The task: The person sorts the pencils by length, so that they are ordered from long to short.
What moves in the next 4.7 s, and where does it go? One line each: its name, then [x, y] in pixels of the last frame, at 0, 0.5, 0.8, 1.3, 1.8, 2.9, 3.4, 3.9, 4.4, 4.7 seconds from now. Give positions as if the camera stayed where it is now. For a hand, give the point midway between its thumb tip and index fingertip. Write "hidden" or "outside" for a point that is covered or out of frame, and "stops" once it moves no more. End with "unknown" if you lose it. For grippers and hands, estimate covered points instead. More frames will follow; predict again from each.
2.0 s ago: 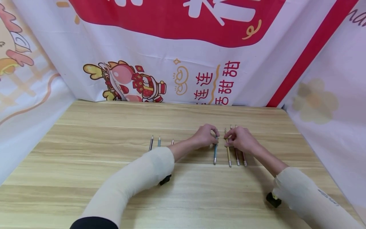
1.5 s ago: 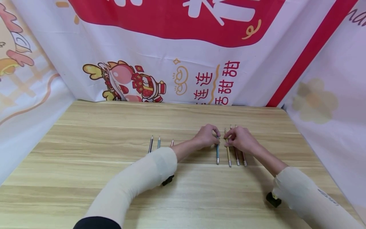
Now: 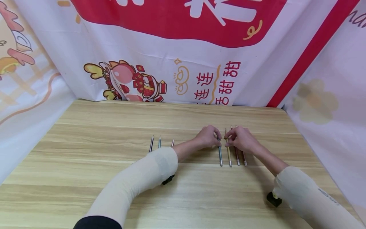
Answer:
teal pencil: [220, 151] [220, 151] [218, 143] stops
left hand: [218, 143] [218, 143] [216, 143] [207, 139] [197, 138] [172, 134] [161, 133] [155, 135] stops
right hand: [222, 141] [222, 140] [222, 139] [216, 138] [208, 138] [191, 139] [183, 139] [171, 140] [164, 141] [166, 144]

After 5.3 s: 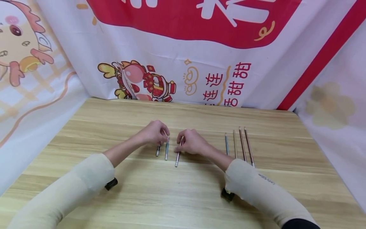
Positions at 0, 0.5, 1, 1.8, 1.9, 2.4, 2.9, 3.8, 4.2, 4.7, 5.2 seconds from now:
red pencil: [179, 152] [185, 152] [188, 150] [194, 153] [196, 153] [202, 151] [206, 151] [209, 149] [211, 149] [213, 150] [216, 150]
short teal pencil: [167, 148] [168, 148] [167, 148] [169, 147] [170, 147] [168, 147] [167, 146] [164, 143] [165, 141] [168, 139] [172, 138]
left hand: [166, 139] [168, 140] [168, 141] [169, 143] [169, 143] [169, 143] [168, 142] [168, 139] [170, 137] [173, 134] [176, 135]
right hand: [174, 147] [179, 146] [181, 146] [185, 145] [186, 144] [192, 143] [198, 142] [202, 141] [203, 141] [206, 141] [210, 141]

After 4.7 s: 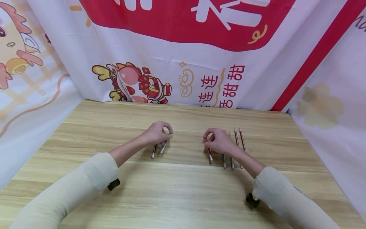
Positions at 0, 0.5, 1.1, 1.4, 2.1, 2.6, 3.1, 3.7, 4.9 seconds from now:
red pencil: [209, 151] [213, 152] [215, 153] [216, 154] stops
short teal pencil: [166, 143] [170, 143] [175, 145] [177, 145] [181, 146] [185, 148] [192, 150] [198, 151] [208, 154]
left hand: [169, 137] [172, 137] [177, 137] [178, 138] [182, 139] [187, 140] [193, 143] [199, 144] [208, 147]
right hand: [202, 142] [206, 142] [209, 144] [210, 145] stops

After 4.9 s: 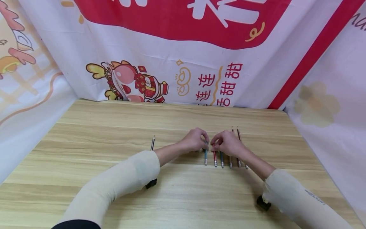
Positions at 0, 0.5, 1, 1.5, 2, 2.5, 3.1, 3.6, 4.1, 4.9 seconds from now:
short dark blue pencil: [153, 144] [153, 144] [153, 144] [153, 144] [153, 144] [153, 144] [153, 144] [153, 144] [155, 151] [155, 151]
left hand: [206, 146] [206, 147] [206, 147] [204, 146] [194, 141] [178, 139] [161, 136] [155, 139] [154, 143] [153, 143]

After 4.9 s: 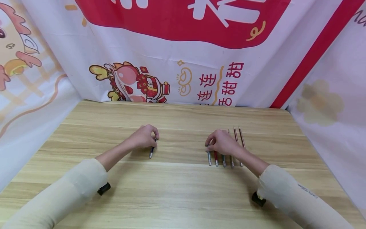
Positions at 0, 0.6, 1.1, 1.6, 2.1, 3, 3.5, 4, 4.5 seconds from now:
short dark blue pencil: [153, 148] [155, 148] [161, 147] [172, 149] [179, 150] [190, 152] [195, 152] [198, 154] [199, 155]
left hand: [155, 143] [156, 142] [162, 141] [171, 142] [178, 142] [189, 144] [193, 145] [197, 147] [199, 149]

